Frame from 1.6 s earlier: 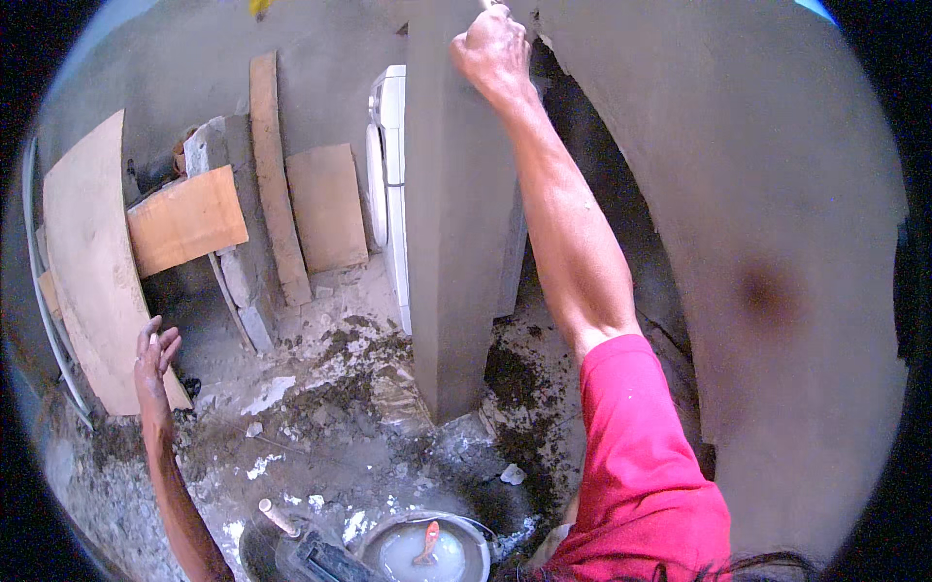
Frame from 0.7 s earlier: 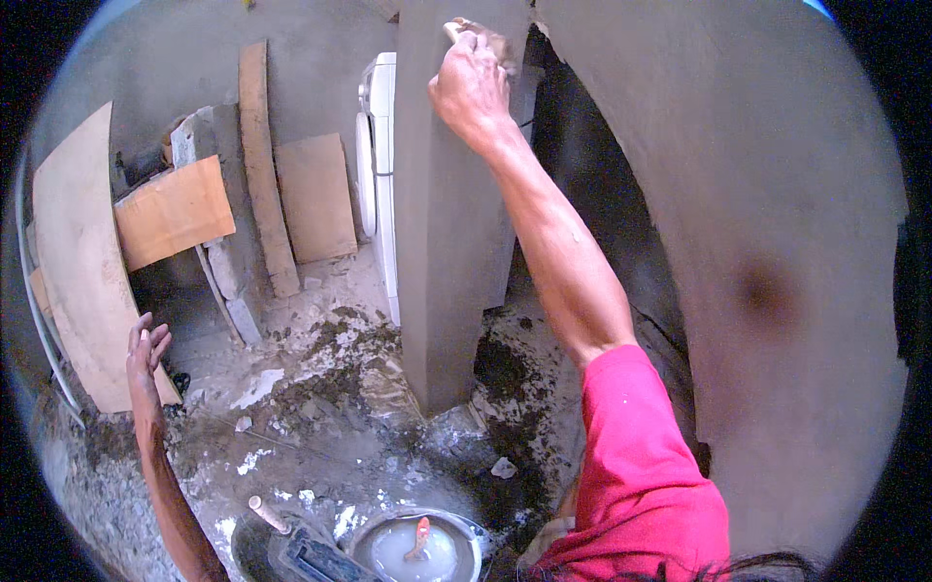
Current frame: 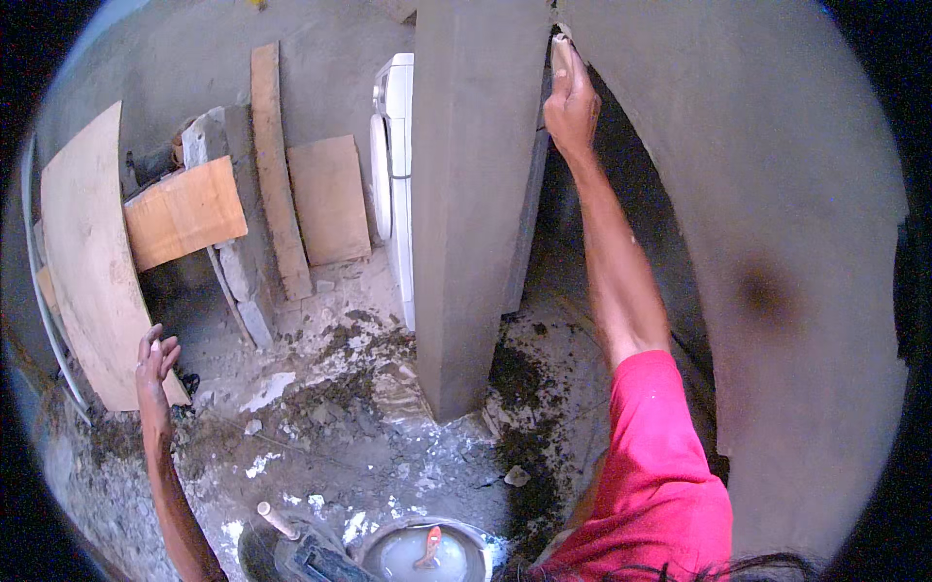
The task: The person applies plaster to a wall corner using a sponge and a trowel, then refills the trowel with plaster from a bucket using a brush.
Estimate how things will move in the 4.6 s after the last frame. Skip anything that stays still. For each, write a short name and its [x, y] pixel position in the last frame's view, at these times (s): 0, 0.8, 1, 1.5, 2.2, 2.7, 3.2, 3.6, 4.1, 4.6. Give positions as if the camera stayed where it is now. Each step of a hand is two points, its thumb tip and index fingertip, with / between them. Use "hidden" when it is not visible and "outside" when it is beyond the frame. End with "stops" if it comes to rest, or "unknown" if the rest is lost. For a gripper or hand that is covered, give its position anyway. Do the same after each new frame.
tan sponge: [561, 55] [562, 72] [561, 67] [570, 108] [544, 42] [543, 40] [540, 53] [521, 99] [531, 113] [481, 191]
left hand: [152, 343]/[159, 329] [146, 344]/[154, 329] [145, 343]/[153, 329] [148, 345]/[155, 331] [146, 343]/[155, 330] [140, 343]/[151, 331] [134, 348]/[146, 334] [128, 344]/[142, 326] [167, 341]/[173, 329] [163, 342]/[171, 330]
right hand: [562, 69]/[564, 43] [567, 77]/[568, 59] [560, 70]/[563, 53] [565, 96]/[562, 79] [545, 68]/[542, 34] [542, 69]/[541, 37] [541, 86]/[540, 46] [523, 133]/[514, 87] [536, 152]/[527, 103] [494, 211]/[484, 171]

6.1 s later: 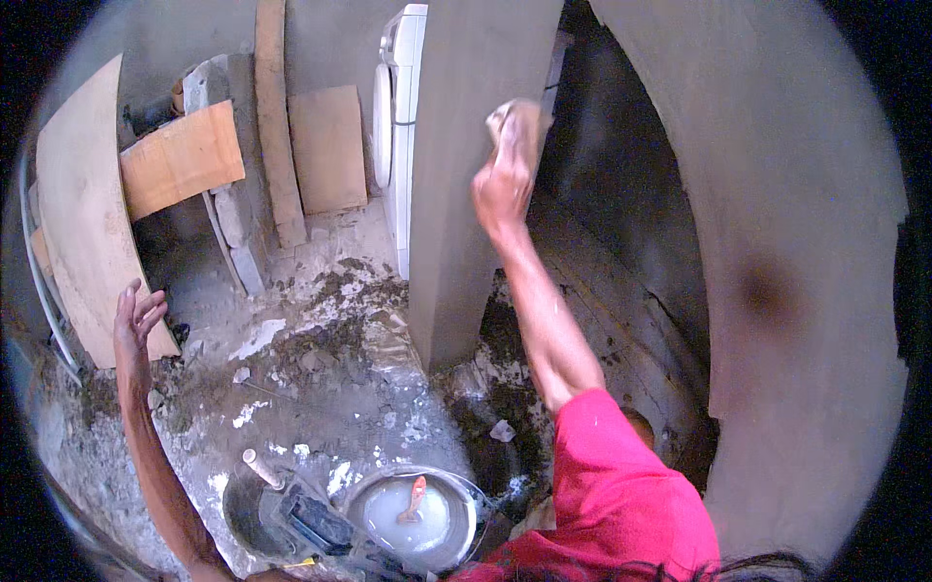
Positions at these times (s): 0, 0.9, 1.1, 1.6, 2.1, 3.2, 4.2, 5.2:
tan sponge: [515, 127] [562, 31] [503, 130] [564, 42] [573, 38] [573, 45] [547, 203] [546, 102]
left hand: [127, 291]/[142, 282] [131, 286]/[146, 278] [126, 290]/[140, 281] [136, 291]/[148, 283] [134, 293]/[145, 284] [137, 296]/[145, 291] [145, 296]/[155, 290] [145, 291]/[158, 287]
right hand: [507, 155]/[518, 114] [548, 72]/[559, 33] [512, 148]/[515, 110] [562, 44]/[565, 29] [572, 38]/[577, 25] [567, 43]/[568, 33] [544, 185]/[539, 181] [546, 118]/[545, 107]

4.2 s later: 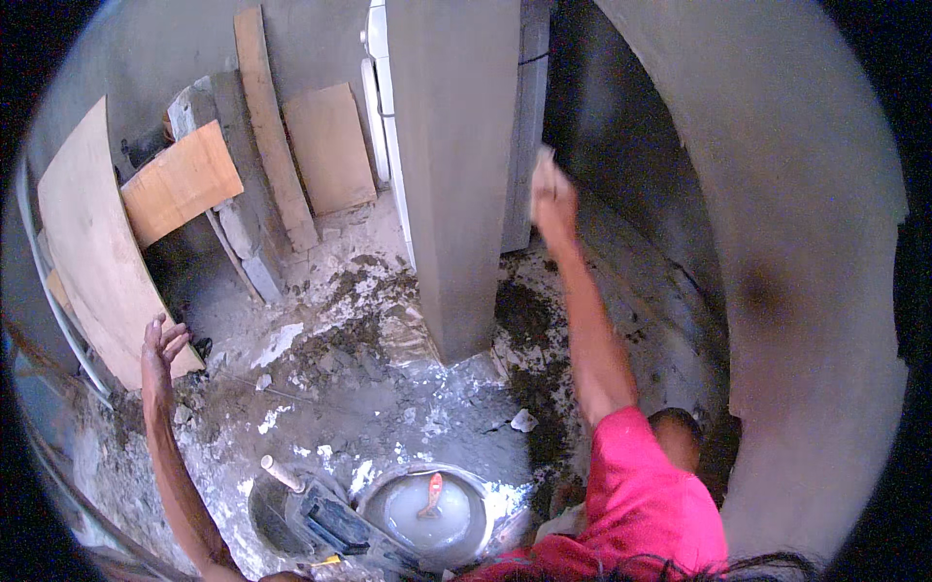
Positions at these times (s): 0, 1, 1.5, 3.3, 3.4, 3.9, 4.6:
tan sponge: [542, 178] [519, 69] [507, 83] [490, 227] [489, 245] [512, 147] hidden
right hand: [534, 158]/[531, 154] [521, 86]/[520, 75] [504, 135]/[502, 85] [488, 260]/[488, 219] [489, 275]/[488, 237] [504, 166]/[509, 137] outside/[513, 7]

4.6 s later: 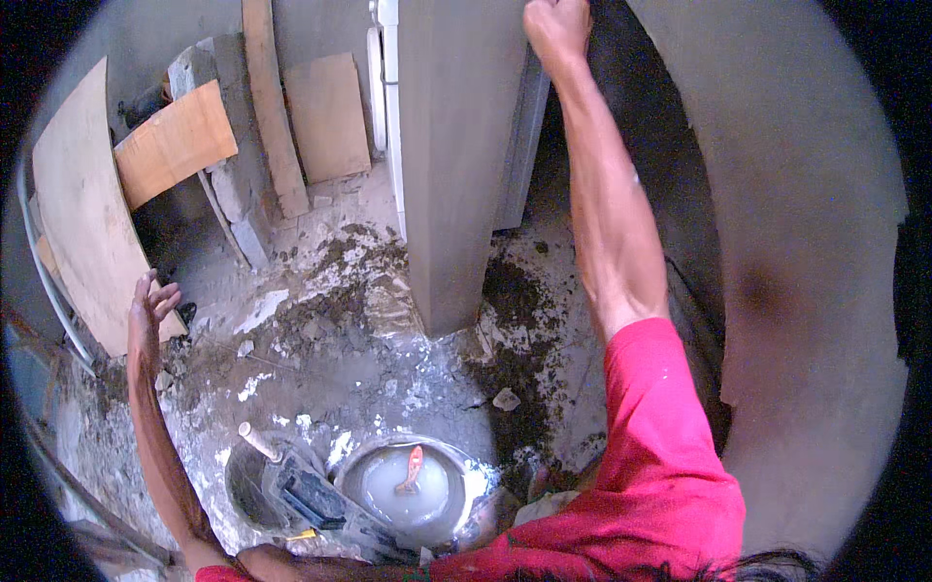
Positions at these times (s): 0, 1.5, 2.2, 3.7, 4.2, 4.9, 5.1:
tan sponge: hidden [478, 270] [478, 308] [513, 335] [475, 325] [494, 332] [475, 327]
left hand: [143, 275]/[157, 272] [135, 294]/[148, 289] [137, 300]/[150, 296] [132, 308]/[142, 298] [134, 309]/[142, 304] [128, 311]/[138, 311] [128, 314]/[136, 313]
right hand: outside [476, 296]/[474, 263] [468, 321]/[465, 297] [509, 333]/[518, 326] [471, 324]/[478, 324] [491, 328]/[497, 320] [474, 323]/[482, 318]

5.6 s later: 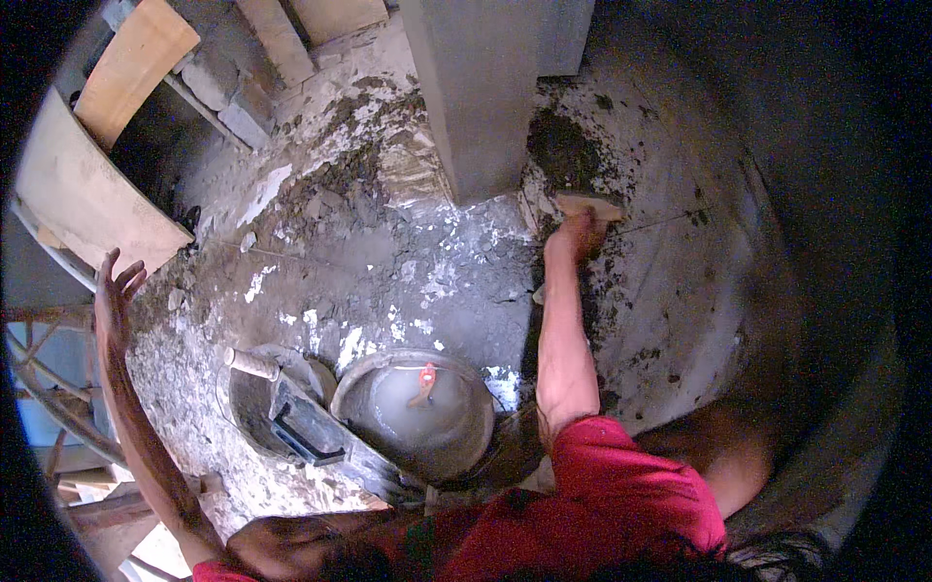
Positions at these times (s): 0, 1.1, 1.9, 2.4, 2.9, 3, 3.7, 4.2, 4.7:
tan sponge: [588, 208] [559, 169] hidden [539, 206] [549, 186] [558, 183] [670, 65] [581, 177] [538, 319]
left hand: [109, 265]/[119, 250] [110, 248]/[124, 233] [123, 227]/[142, 219] [108, 247]/[121, 235] [121, 236]/[133, 229] [126, 221]/[139, 215] [115, 245]/[129, 236] [115, 247]/[139, 244] [146, 232]/[137, 207]
right hand: [588, 203]/[595, 201] [553, 168]/[554, 156] unknown

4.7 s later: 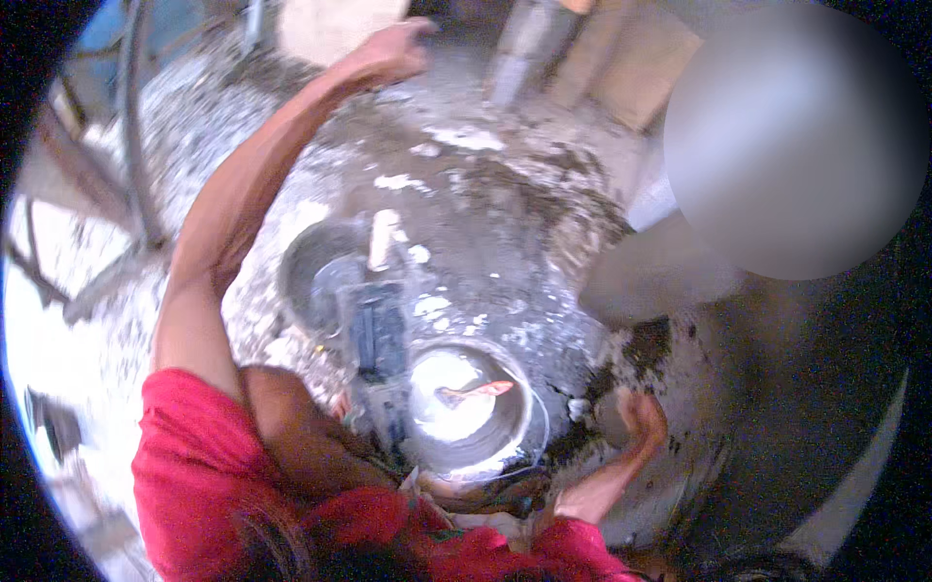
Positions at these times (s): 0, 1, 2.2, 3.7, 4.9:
tan sponge: [612, 416] [579, 456] stops
rectangular plastering trowel: [379, 364] [373, 376] [438, 319] [297, 194] [482, 280]
orange-handled paintbrush: [475, 391] [476, 394] [526, 419] [548, 393] [498, 427]
left hand: [419, 57]/[428, 32] [371, 370]/[398, 361] [417, 346]/[438, 335] [257, 173]/[299, 170] [451, 247]/[478, 261]
right hand: [657, 429]/[646, 410] [517, 388]/[505, 377] [534, 443]/[545, 424] [553, 430]/[562, 414] [504, 512]/[526, 461]

